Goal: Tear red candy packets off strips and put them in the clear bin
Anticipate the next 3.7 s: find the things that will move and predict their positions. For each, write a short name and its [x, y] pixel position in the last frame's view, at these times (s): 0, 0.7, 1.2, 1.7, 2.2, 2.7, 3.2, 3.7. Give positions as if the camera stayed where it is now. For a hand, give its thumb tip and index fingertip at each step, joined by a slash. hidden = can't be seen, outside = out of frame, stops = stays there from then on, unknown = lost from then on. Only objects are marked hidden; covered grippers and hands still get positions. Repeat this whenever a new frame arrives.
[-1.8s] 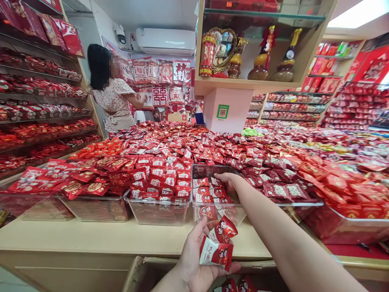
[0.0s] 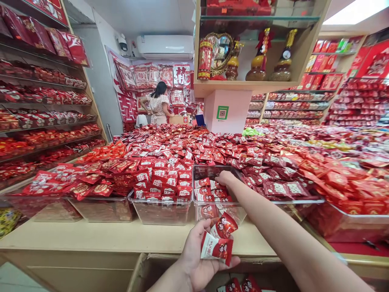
red and white candy packet: [226, 225] [233, 235] hidden hidden hidden hidden hidden hidden
red and white candy packet: [217, 248] [215, 249] [216, 251] [217, 253] [215, 249] [226, 226] [225, 228] [231, 226]
left hand: [213, 219]/[225, 225] [217, 224]/[223, 221] [217, 224]/[224, 225] [219, 226]/[226, 227] [208, 213]/[223, 222] [218, 217]/[232, 221] [221, 221]/[228, 221] [235, 241]/[235, 230]
right hand: [216, 176]/[218, 176] [237, 224]/[239, 227] [225, 174]/[223, 174] [225, 180]/[224, 181] [213, 217]/[213, 216] [228, 218]/[233, 226] [236, 223]/[233, 223] [237, 233]/[233, 233]

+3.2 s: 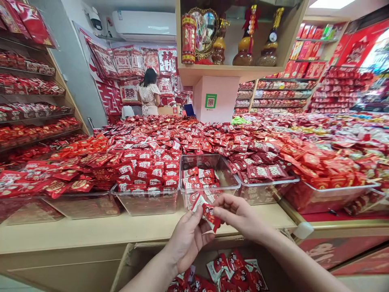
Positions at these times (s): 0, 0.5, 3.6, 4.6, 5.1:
red and white candy packet: hidden hidden hidden [208, 208] [208, 170]
left hand: [204, 207]/[210, 206] [216, 224]/[217, 214] [223, 234]/[227, 233] [211, 210]/[208, 206] [218, 227]/[219, 223]
right hand: [216, 207]/[214, 207] [217, 216]/[215, 216] unknown

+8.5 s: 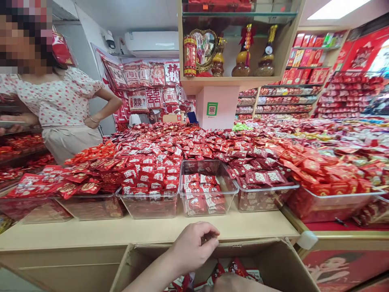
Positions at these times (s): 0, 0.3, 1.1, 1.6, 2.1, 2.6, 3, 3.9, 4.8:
red and white candy packet: hidden [221, 248] [222, 232] [223, 229] [225, 223] [220, 199] [206, 180] [206, 182] hidden
red and white candy packet: hidden [217, 264] [202, 224] [200, 225] [200, 221] [196, 216] [199, 220] [200, 222] [205, 219]
red and white candy packet: hidden [215, 287] [206, 261] [201, 248] [203, 243] [201, 244] [201, 245] [202, 249] [202, 244]
left hand: [218, 239]/[222, 236] [206, 223]/[214, 205] [216, 229]/[212, 226] [216, 228]/[216, 231] [213, 221]/[214, 217] [207, 213]/[206, 219] [209, 217]/[206, 224] [211, 221]/[208, 228] [205, 210]/[210, 207]

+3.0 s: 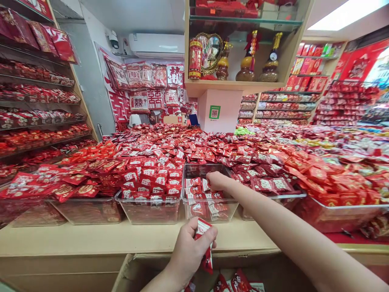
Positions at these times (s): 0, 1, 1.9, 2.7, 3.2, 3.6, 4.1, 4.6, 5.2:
red and white candy packet: [204, 230] [206, 233] [211, 230] [213, 209] [211, 185] hidden hidden hidden hidden
red and white candy packet: [207, 259] [208, 264] [208, 258] [204, 246] [207, 249] [207, 251] [207, 251] [204, 244] [180, 216]
left hand: [215, 228]/[211, 235] [218, 231]/[214, 239] [211, 220]/[216, 216] [200, 214]/[206, 211] [206, 220]/[212, 223] [208, 221]/[214, 226] [211, 222]/[215, 228] [206, 220]/[207, 216] [178, 202]/[173, 193]
right hand: [213, 190]/[209, 184] [213, 186]/[211, 186] [212, 217]/[212, 210] [218, 210]/[221, 215] [217, 188]/[215, 186] [217, 195]/[214, 192] [222, 203]/[218, 200] [212, 204]/[215, 206] [203, 205]/[202, 201]

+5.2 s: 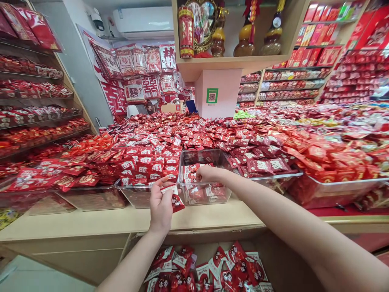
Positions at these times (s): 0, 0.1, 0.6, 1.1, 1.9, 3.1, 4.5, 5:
red and white candy packet: [174, 199] [175, 200] [176, 199] [176, 200] [178, 200] [196, 205] [206, 158] [218, 167]
left hand: [172, 187]/[167, 178] [173, 187]/[169, 179] [174, 188]/[171, 180] [174, 189]/[172, 181] [175, 187]/[171, 180] [194, 197]/[189, 190] [197, 202]/[200, 199] [231, 277]/[225, 283]
right hand: [200, 189]/[199, 185] [203, 189]/[201, 186] [199, 189]/[195, 183] [197, 185]/[195, 182] [196, 190]/[195, 183] [198, 206]/[199, 207] [206, 157]/[207, 156] outside

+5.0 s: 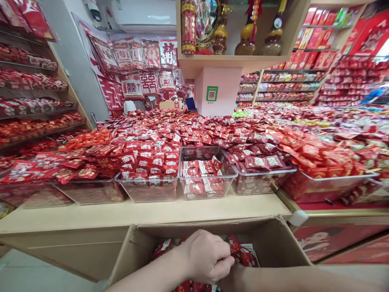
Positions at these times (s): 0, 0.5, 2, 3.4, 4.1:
red and white candy packet: hidden [204, 261] [216, 214] [203, 156] [193, 160]
left hand: [228, 264]/[222, 269] [204, 288]/[207, 264] [219, 207]/[219, 206] [216, 217]/[221, 214] [216, 224]/[221, 223]
right hand: outside [220, 290]/[215, 283] [218, 215]/[222, 215] [206, 157]/[208, 154] [193, 159]/[196, 157]

